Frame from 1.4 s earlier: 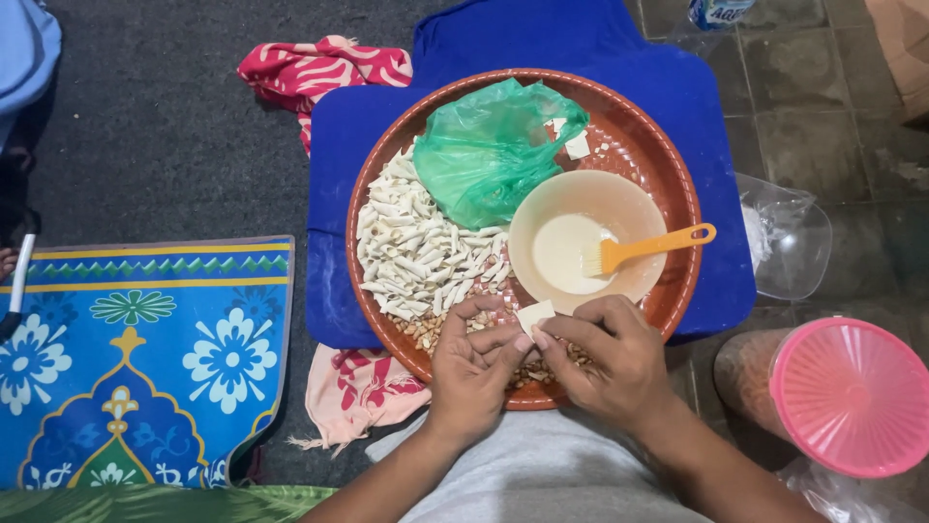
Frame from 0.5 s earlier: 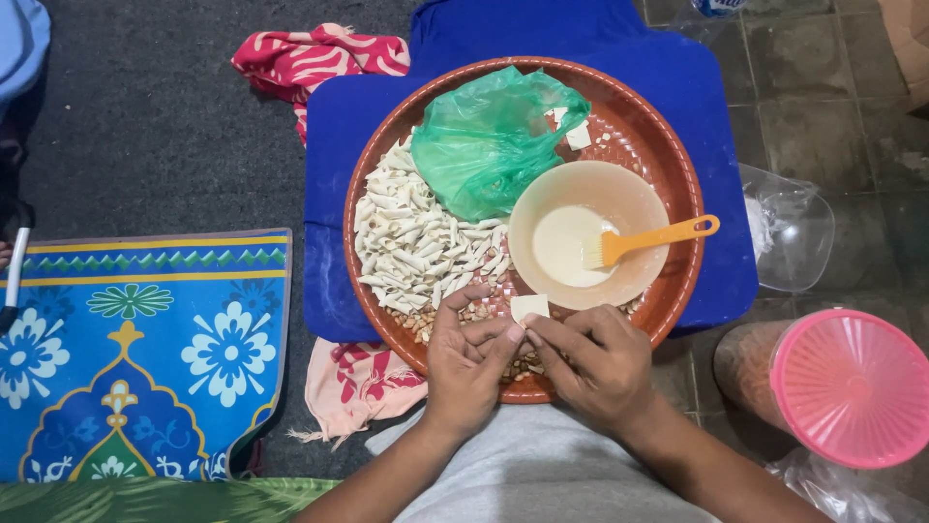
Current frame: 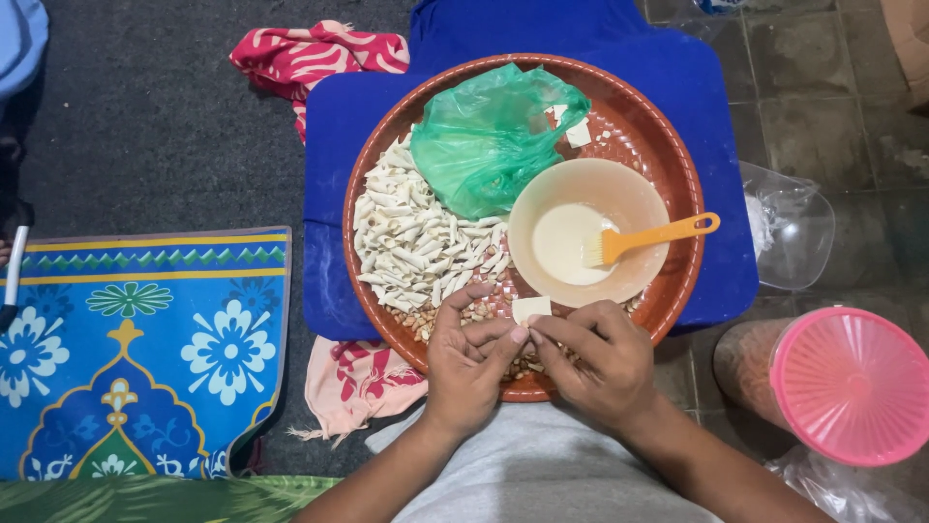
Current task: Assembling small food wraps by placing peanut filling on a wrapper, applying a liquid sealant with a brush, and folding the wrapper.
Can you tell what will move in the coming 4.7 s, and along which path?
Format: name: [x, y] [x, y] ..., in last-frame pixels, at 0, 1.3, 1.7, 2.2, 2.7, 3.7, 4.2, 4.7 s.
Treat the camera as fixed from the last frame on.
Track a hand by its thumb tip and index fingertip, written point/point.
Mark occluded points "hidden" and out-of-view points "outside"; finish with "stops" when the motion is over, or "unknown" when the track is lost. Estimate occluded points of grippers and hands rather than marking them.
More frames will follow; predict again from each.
orange pastry brush: [649, 237] [649, 237] [649, 237] [649, 237] [648, 236] [651, 243] [682, 238] [667, 246]
small white pastry wrapper: [531, 309] [528, 328] [529, 326] [526, 324] [515, 301] [527, 270] [564, 255] [587, 242]
left hand: [521, 334]/[493, 290] [523, 341]/[483, 308] [529, 344]/[480, 312] [529, 340]/[480, 310] [514, 308]/[483, 283] [519, 279]/[482, 245] [551, 261]/[512, 230] [573, 252]/[532, 220]
right hand: [540, 330]/[539, 322] [553, 337]/[546, 324] [551, 337]/[545, 324] [566, 327]/[560, 312] [687, 229]/[729, 202] [687, 236]/[671, 226] [743, 237]/[719, 232] [725, 247]/[703, 238]

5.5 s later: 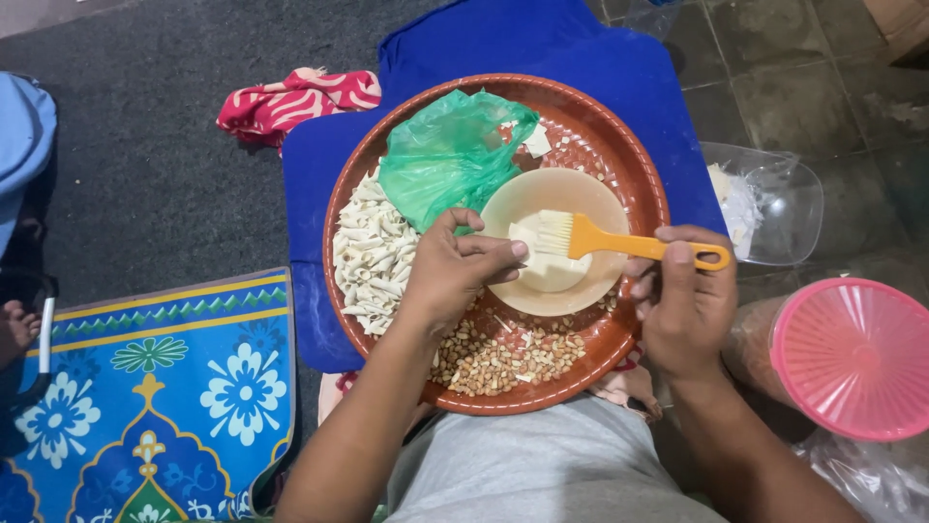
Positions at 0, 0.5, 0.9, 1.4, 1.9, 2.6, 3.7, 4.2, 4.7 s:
orange pastry brush: [630, 244] [615, 243] [608, 239] stops
small white pastry wrapper: [530, 245] [525, 250] [534, 264] [540, 270] [541, 275] [537, 298] [539, 287] [536, 289] [531, 291]
left hand: [525, 247]/[483, 228] [518, 250]/[478, 229] [525, 273]/[484, 244] [530, 277]/[490, 243] [540, 286]/[496, 251] [554, 320]/[505, 269] [531, 284]/[496, 259] [530, 289]/[503, 259] [529, 298]/[503, 266]
right hand: [687, 245]/[667, 234] [652, 228]/[640, 224] [616, 278]/[620, 244] [561, 289]/[548, 276] [561, 293]/[546, 278] [563, 315]/[536, 298] [552, 295]/[540, 276] [544, 309]/[545, 288] [552, 310]/[547, 293]

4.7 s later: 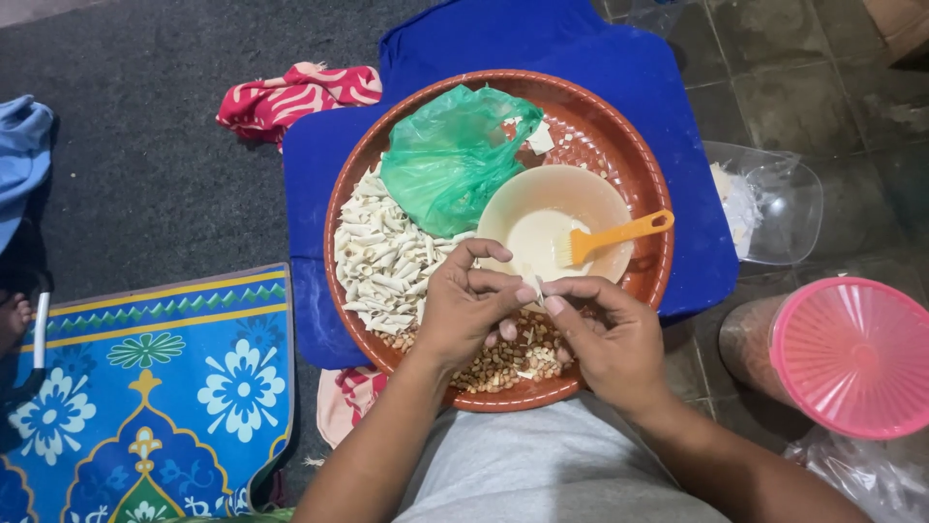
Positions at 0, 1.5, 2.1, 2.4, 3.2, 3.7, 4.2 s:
small white pastry wrapper: [534, 286] [536, 291] [535, 289] [538, 287] [536, 289] [512, 304] [473, 302]
left hand: [532, 293]/[505, 262] [536, 305]/[511, 258] [535, 304]/[514, 251] [538, 305]/[512, 251] [532, 300]/[504, 253] [510, 317]/[506, 255] [478, 315]/[468, 257]
right hand: [555, 305]/[549, 289] [546, 314]/[553, 294] [546, 310]/[551, 291] [548, 306]/[552, 288] [559, 310]/[550, 285] [543, 328]/[542, 306] [529, 338]/[524, 313]

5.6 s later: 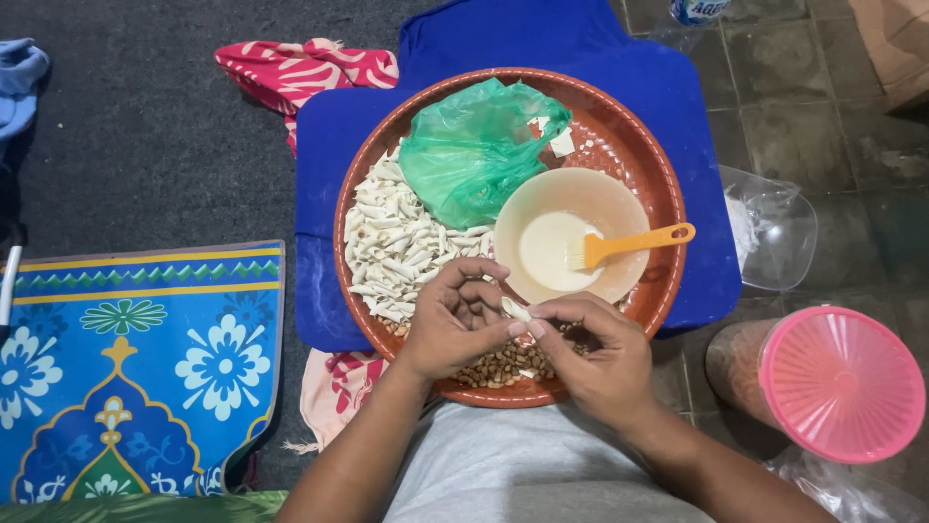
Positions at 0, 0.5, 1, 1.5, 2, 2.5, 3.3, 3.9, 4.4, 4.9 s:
small white pastry wrapper: [515, 309] [526, 305] [528, 307] [452, 280] [350, 261] hidden hidden hidden hidden hidden
left hand: [514, 327]/[502, 273] [526, 320]/[509, 273] [527, 320]/[528, 284] [457, 295]/[440, 248] [349, 269]/[332, 250] [385, 334]/[383, 321] [442, 270]/[462, 247] [427, 301]/[423, 291] [431, 341]/[428, 328] [438, 328]/[438, 311]
right hand: [529, 325]/[530, 310] [545, 321]/[543, 304] [542, 334]/[549, 313] [557, 340]/[563, 322] [556, 341]/[557, 331] [552, 346]/[548, 336] [539, 356]/[532, 350] [493, 382]/[476, 359] [484, 379]/[472, 363] [490, 377]/[495, 375]

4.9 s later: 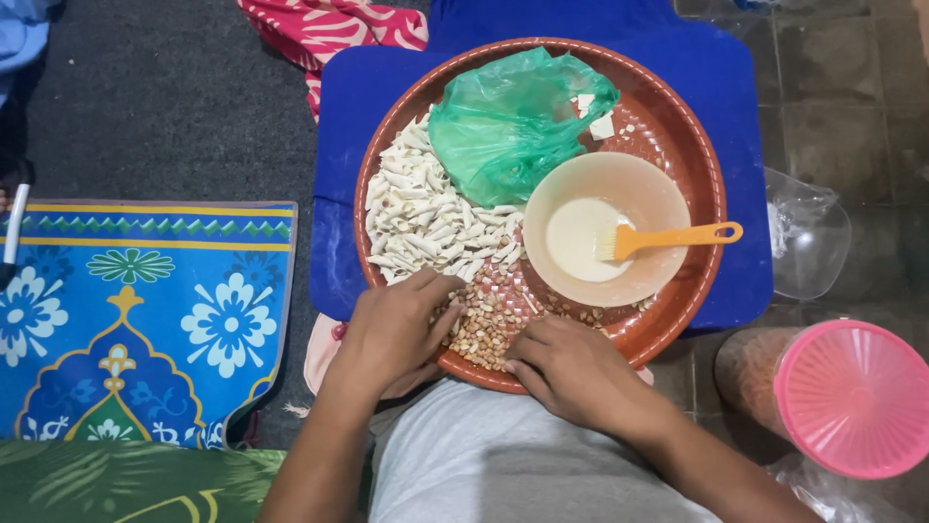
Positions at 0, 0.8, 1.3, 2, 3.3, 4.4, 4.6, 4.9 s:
green plastic bag: [512, 123] [512, 123] [512, 123] [512, 123] [512, 123] [515, 142] [500, 135] [487, 131]
left hand: [459, 307]/[460, 290] [480, 261]/[479, 232] [484, 271]/[479, 271] [496, 267]/[491, 248] [442, 315]/[443, 303] [507, 162]/[497, 155] [468, 143]/[447, 148] [468, 138]/[431, 161]
right hand: [508, 362]/[513, 360] [520, 364]/[514, 351] [521, 364]/[514, 348] [522, 366]/[519, 350] [531, 361]/[527, 349] [572, 329]/[558, 308] [571, 180]/[558, 168] [503, 166]/[504, 157]

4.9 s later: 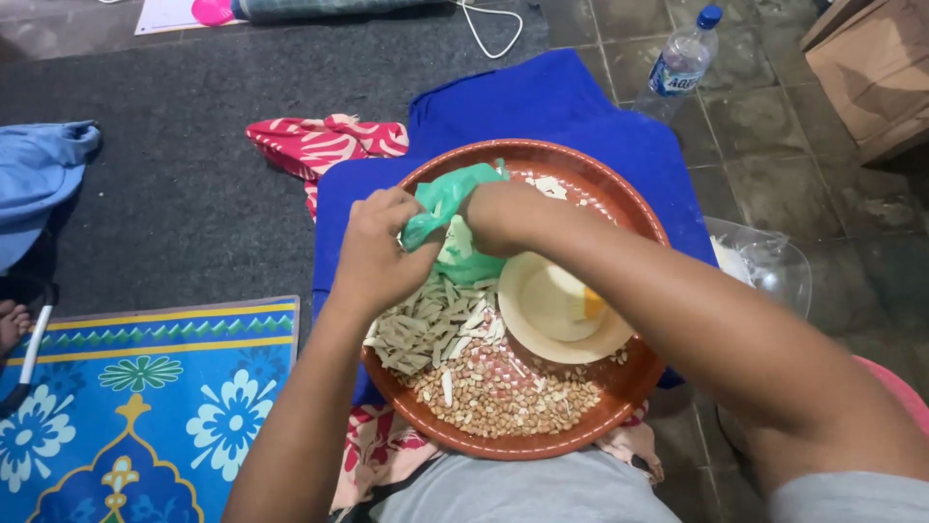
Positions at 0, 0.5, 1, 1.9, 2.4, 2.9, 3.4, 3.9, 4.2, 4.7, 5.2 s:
orange pastry brush: [592, 302] [592, 302] [592, 302] [592, 302] [608, 307] [617, 314] [618, 316] [636, 315] [642, 318] [645, 288] [631, 297]
green plastic bag: [456, 221] [443, 220] [441, 221] [471, 219] [471, 219] [475, 208] [468, 208] [487, 202] stops
small white pastry wrapper: hidden hidden hidden [484, 274] [499, 274] [482, 230] [574, 203] [564, 215] [533, 253] [553, 265] [563, 261]
left hand: [440, 228]/[411, 250] [437, 237]/[396, 264] [434, 237]/[395, 261] [481, 285]/[490, 280] [492, 283]/[492, 273] [485, 242]/[484, 234] [573, 203]/[573, 198] [557, 213]/[551, 196] [526, 261]/[523, 245] [542, 271]/[528, 241] [552, 267]/[527, 232]
right hand: [478, 245]/[480, 237] [457, 251]/[458, 248] [432, 246]/[438, 241] [649, 243]/[671, 207] [616, 304]/[614, 278] [623, 312]/[615, 300] [624, 311]/[615, 298] [647, 317]/[633, 305] [664, 316]/[646, 310] [671, 309]/[666, 292] [650, 321]/[645, 306]

